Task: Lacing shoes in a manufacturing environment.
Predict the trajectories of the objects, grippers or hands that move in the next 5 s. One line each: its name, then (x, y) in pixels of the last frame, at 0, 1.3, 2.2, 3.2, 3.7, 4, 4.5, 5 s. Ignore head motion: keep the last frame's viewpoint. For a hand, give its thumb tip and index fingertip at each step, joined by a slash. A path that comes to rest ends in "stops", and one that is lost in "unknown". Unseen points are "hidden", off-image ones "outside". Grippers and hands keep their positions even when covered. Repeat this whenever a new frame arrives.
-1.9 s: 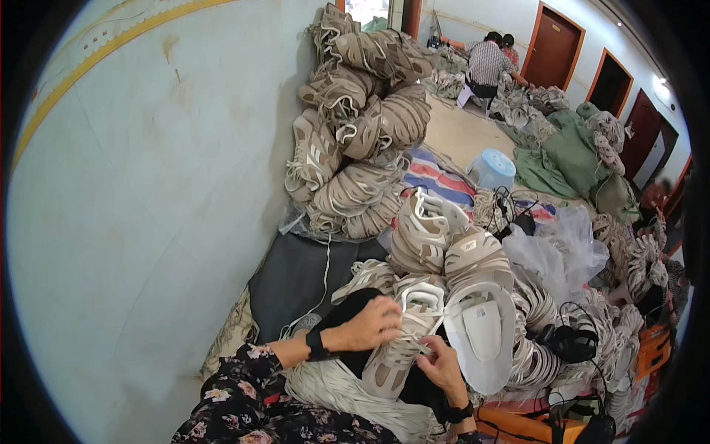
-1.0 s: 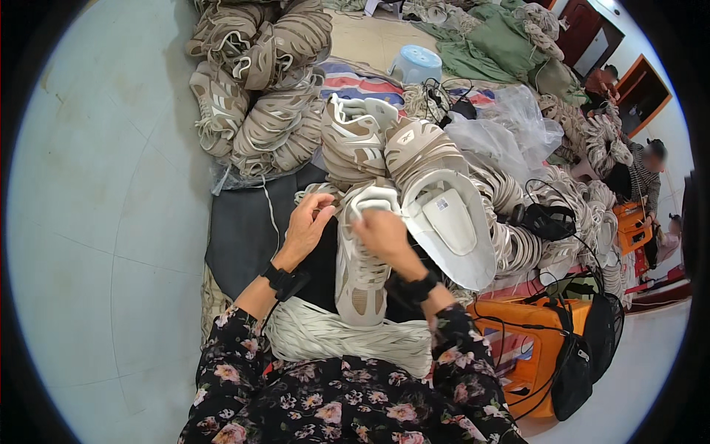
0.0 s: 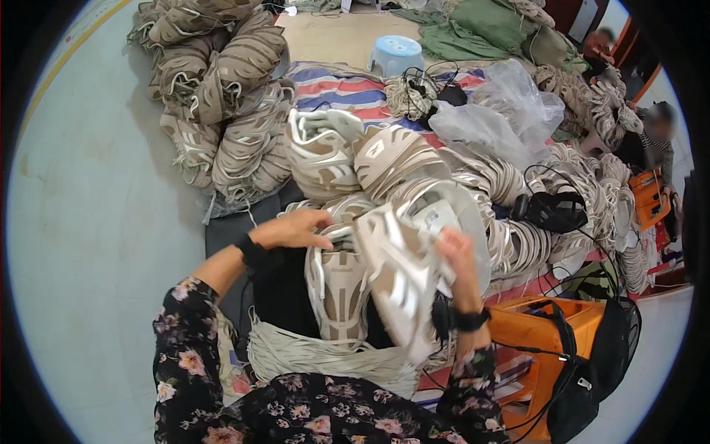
beige and white sneaker upper: (402, 277) (415, 256) (430, 241) (423, 249) stops
flat white shoelace: hidden hidden hidden hidden hidden (334, 335) (394, 306) (344, 319)
left hand: (328, 244)/(328, 230) (380, 211)/(368, 213) (335, 248)/(340, 222) (327, 235)/(334, 226) (323, 223)/(324, 221) (320, 293)/(331, 290) (304, 335)/(312, 340) (331, 326)/(331, 329)
right hand: (437, 236)/(435, 244) (447, 236)/(443, 238) (440, 228)/(445, 206) (421, 244)/(424, 233) (347, 353)/(340, 343) (350, 340)/(350, 336) (547, 239)/(548, 235) (353, 321)/(357, 315)

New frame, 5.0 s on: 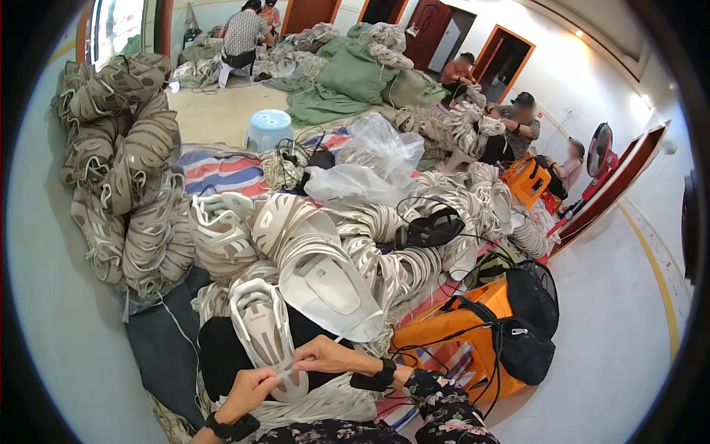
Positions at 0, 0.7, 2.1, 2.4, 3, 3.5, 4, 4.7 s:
flat white shoelace: (286, 370) (284, 356) (282, 360) (283, 360) (281, 362) (281, 361) (272, 359) (284, 355)
left hand: (278, 379)/(279, 383) (236, 327)/(223, 303) (271, 359)/(264, 363) (270, 360)/(264, 364) (271, 364)/(265, 366) (273, 361)/(274, 364) (168, 362)/(163, 367) (253, 362)/(249, 364)
right hand: (296, 368)/(296, 363) (286, 357)/(279, 352) (292, 355)/(294, 353) (290, 353)/(291, 351) (289, 357)/(289, 358) (289, 355)/(290, 354) (303, 353)/(307, 353) (363, 329)/(373, 338)

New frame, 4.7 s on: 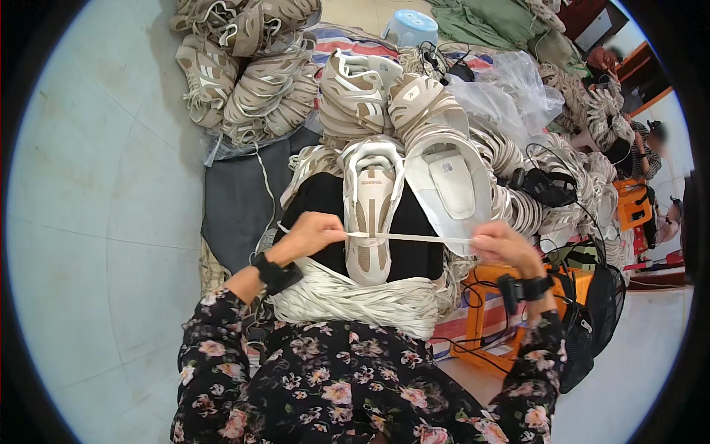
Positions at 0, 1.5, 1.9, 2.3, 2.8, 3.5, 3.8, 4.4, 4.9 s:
flat white shoelace: (383, 235) (361, 221) (374, 231) (371, 234) (376, 237) (378, 236) (372, 232) (367, 235) (357, 238)
right hand: (474, 241)/(477, 256) (665, 284)/(668, 277) unknown

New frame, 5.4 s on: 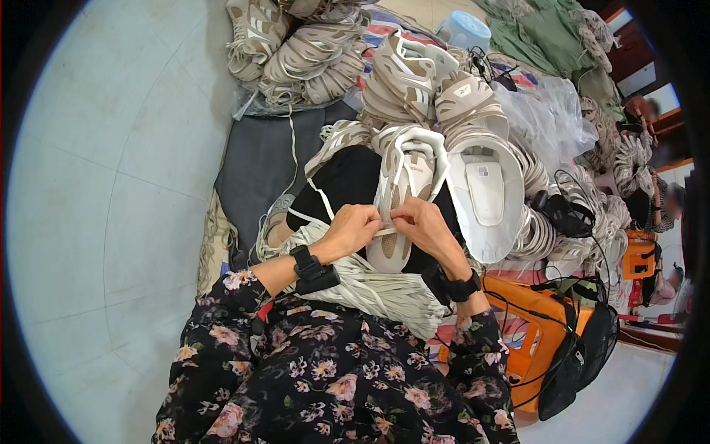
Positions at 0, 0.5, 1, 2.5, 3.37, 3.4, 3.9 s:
flat white shoelace: (384, 231) (386, 228) (382, 226) (382, 231) (395, 217) stops
left hand: (380, 223)/(379, 227) (380, 220)/(371, 220) (380, 221)/(389, 198) (387, 182)/(380, 177) (396, 155)/(401, 155) (395, 155)/(400, 154) (392, 158)/(392, 147)
right hand: (400, 219)/(396, 214) (398, 230)/(389, 215) (395, 216)/(397, 215) (401, 188)/(410, 184) (415, 167)/(405, 169) (413, 169)/(404, 172) (401, 177)/(394, 179)

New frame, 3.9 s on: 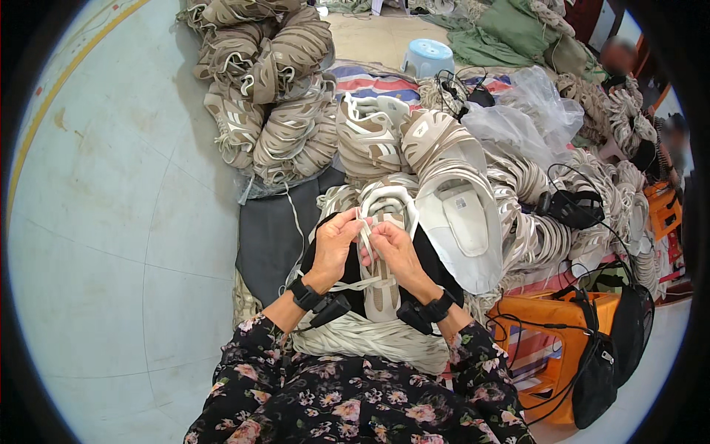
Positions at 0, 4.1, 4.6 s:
flat white shoelace: (374, 275) hidden (511, 235)
left hand: (360, 221)/(362, 209) (383, 312)/(391, 301) (392, 319)/(402, 310)

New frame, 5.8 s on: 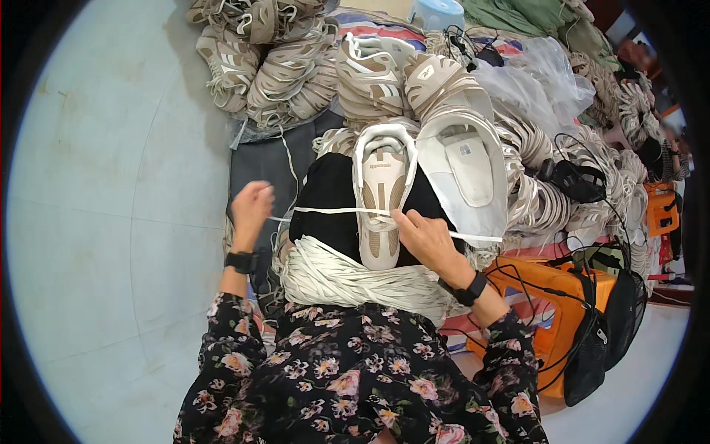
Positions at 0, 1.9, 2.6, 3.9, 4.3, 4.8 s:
flat white shoelace: (372, 211) (380, 206) (383, 214) (371, 214) (366, 227) (370, 229)
left hand: (272, 189)/(274, 190) (67, 251)/(66, 239) (370, 176)/(375, 180) (347, 194)/(351, 195) (358, 218)/(359, 224) (362, 214)/(358, 213)

